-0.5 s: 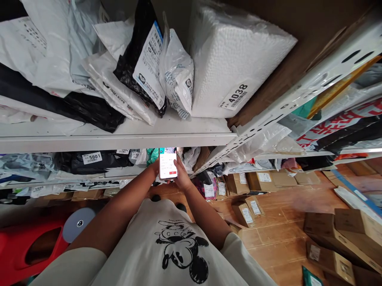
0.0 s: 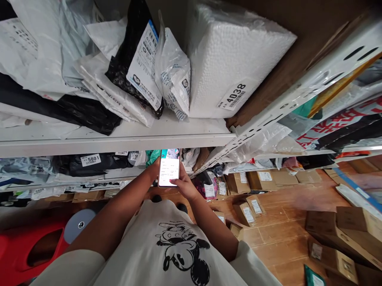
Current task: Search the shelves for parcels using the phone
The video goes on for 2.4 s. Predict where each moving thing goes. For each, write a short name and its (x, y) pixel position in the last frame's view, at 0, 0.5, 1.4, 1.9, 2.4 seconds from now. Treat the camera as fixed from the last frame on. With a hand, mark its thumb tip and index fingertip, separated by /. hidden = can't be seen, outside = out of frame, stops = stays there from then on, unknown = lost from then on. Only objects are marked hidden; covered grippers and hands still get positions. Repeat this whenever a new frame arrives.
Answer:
smartphone: (169, 168) (184, 182) (182, 187) (189, 191) (193, 189)
right hand: (170, 182)/(173, 157) (184, 198)/(187, 175) (184, 205)/(185, 179) (193, 207)/(191, 179) (197, 201)/(194, 175)

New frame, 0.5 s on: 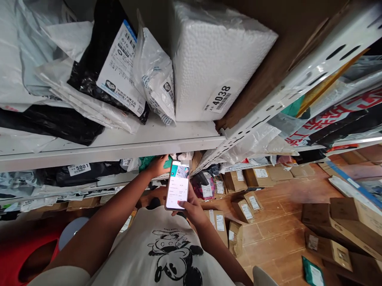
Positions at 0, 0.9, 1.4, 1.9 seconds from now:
smartphone: (178, 186) (176, 192) (183, 196) (187, 193)
right hand: (177, 204)/(181, 178) (178, 211)/(179, 183) (187, 212)/(185, 183) (191, 206)/(188, 179)

